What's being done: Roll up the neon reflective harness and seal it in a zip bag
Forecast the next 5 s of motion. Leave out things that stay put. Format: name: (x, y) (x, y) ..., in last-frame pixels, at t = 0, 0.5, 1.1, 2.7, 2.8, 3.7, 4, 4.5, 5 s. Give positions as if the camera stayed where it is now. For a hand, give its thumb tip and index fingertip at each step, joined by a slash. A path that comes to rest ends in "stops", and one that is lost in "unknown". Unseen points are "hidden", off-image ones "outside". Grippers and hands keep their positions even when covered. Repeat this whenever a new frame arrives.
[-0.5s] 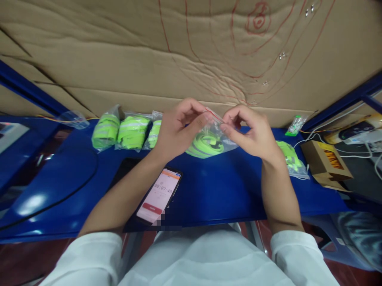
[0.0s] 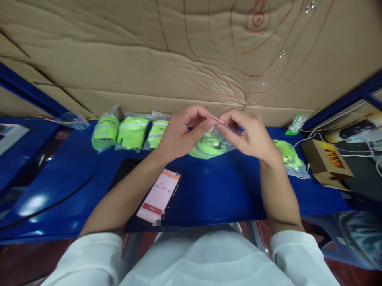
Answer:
zip bag with rolled neon harness: (210, 140) (208, 142) (202, 135) (191, 132) (192, 133) (189, 127) stops
zip bag with rolled neon harness: (289, 157) (289, 157) (289, 157) (289, 157) (289, 157) (222, 160) (207, 136) (214, 155) (220, 144)
left hand: (218, 122)/(213, 124) (220, 128)/(217, 124) (198, 114)/(200, 114) (196, 139)/(200, 133) (199, 141)/(203, 133) (213, 162)/(221, 128) (208, 142)/(206, 122) (213, 156)/(211, 146) (212, 143)/(212, 133)
right hand: (219, 128)/(221, 130) (215, 129)/(216, 127) (219, 125)/(223, 125) (247, 138)/(253, 126) (267, 144)/(282, 133) (225, 144)/(217, 150) (236, 133)/(220, 137) (230, 140)/(229, 143) (237, 141)/(236, 143)

